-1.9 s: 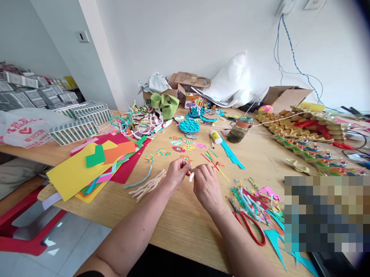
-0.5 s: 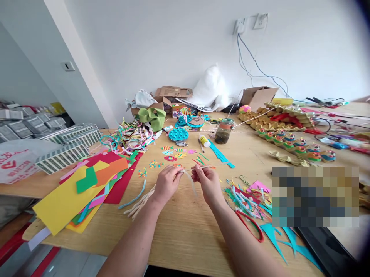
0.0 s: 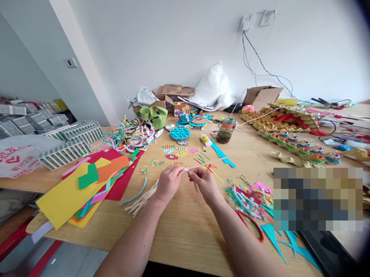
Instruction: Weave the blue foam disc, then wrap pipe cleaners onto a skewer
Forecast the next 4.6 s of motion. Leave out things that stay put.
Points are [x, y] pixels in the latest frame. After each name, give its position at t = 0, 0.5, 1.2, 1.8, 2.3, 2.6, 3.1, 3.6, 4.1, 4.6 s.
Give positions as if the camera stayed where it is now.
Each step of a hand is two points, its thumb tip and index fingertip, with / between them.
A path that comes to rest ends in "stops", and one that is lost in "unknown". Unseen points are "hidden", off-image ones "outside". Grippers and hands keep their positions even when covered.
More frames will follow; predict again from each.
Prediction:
wooden skewer: [201, 165] [206, 160] [206, 160] [205, 157] [207, 162] [203, 160] [207, 161] [207, 162] [205, 159] [210, 163]
white pipe cleaner: [192, 178] [185, 174] [186, 173] [190, 175] [186, 174] [184, 175] [186, 172] [186, 171] [187, 174] [188, 172]
left hand: [185, 172]/[188, 170] [186, 173]/[185, 176] [187, 175]/[187, 172] [183, 171]/[187, 170] [186, 175]/[186, 177] [183, 177]/[186, 179] [186, 175]/[187, 172] [184, 172]/[186, 174] [187, 176]/[188, 179] [189, 175]/[188, 171]

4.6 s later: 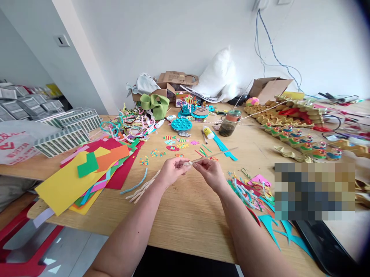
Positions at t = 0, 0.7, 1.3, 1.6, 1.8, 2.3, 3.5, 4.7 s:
wooden skewer: [213, 155] [207, 148] [205, 150] stops
left hand: [191, 167]/[190, 162] [186, 166]/[191, 162] [191, 167]/[191, 170] [189, 170]/[191, 172] [190, 167]/[191, 167] [186, 165]/[188, 164] [192, 167]/[191, 164] [189, 170]/[190, 171]

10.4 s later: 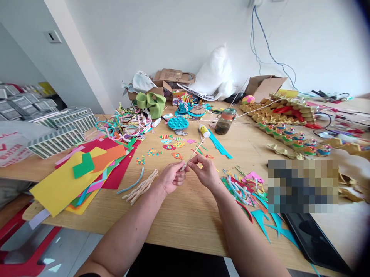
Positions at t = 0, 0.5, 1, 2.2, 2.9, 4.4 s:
wooden skewer: [195, 152] [193, 150] [196, 150] [198, 152] [197, 154] [200, 157]
white pipe cleaner: [184, 165] [184, 164] [187, 164] [188, 165] [187, 166] [187, 173]

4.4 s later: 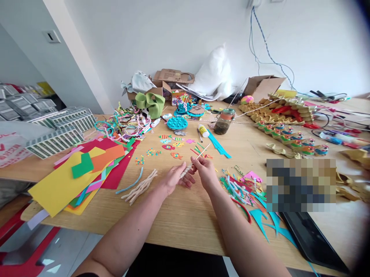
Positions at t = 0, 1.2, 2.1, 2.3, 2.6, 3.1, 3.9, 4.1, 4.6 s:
wooden skewer: [198, 157] [196, 157] [196, 156] [196, 155] [198, 157] [207, 158] [188, 184] stops
white pipe cleaner: [186, 172] [185, 175] [189, 167] [189, 167] [190, 169] [192, 175] [174, 163] [174, 164] [178, 158]
left hand: [187, 162]/[194, 173] [190, 167]/[193, 171] [189, 166]/[189, 176] [190, 167]/[189, 178] [191, 168]/[188, 178] [195, 173]/[191, 183] [174, 154]/[173, 150] [176, 155]/[174, 151] [178, 156]/[179, 155]
right hand: [191, 157]/[194, 166] [190, 158]/[195, 167] [192, 156]/[190, 164] [191, 156]/[190, 164] [192, 155]/[191, 165] [212, 149]/[208, 157] [181, 165]/[184, 167] [175, 170]/[176, 168] [180, 164]/[181, 168]

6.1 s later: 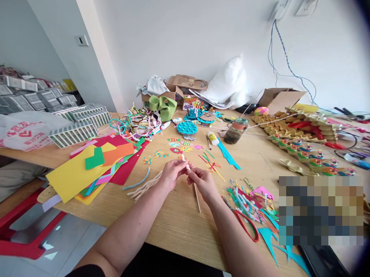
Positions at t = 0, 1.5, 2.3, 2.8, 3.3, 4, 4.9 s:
right hand: [187, 170]/[186, 176] [184, 175]/[183, 182] [184, 172]/[184, 181] [183, 172]/[183, 174] [184, 174]/[183, 177] [185, 178]/[184, 182] [185, 171]/[184, 178]

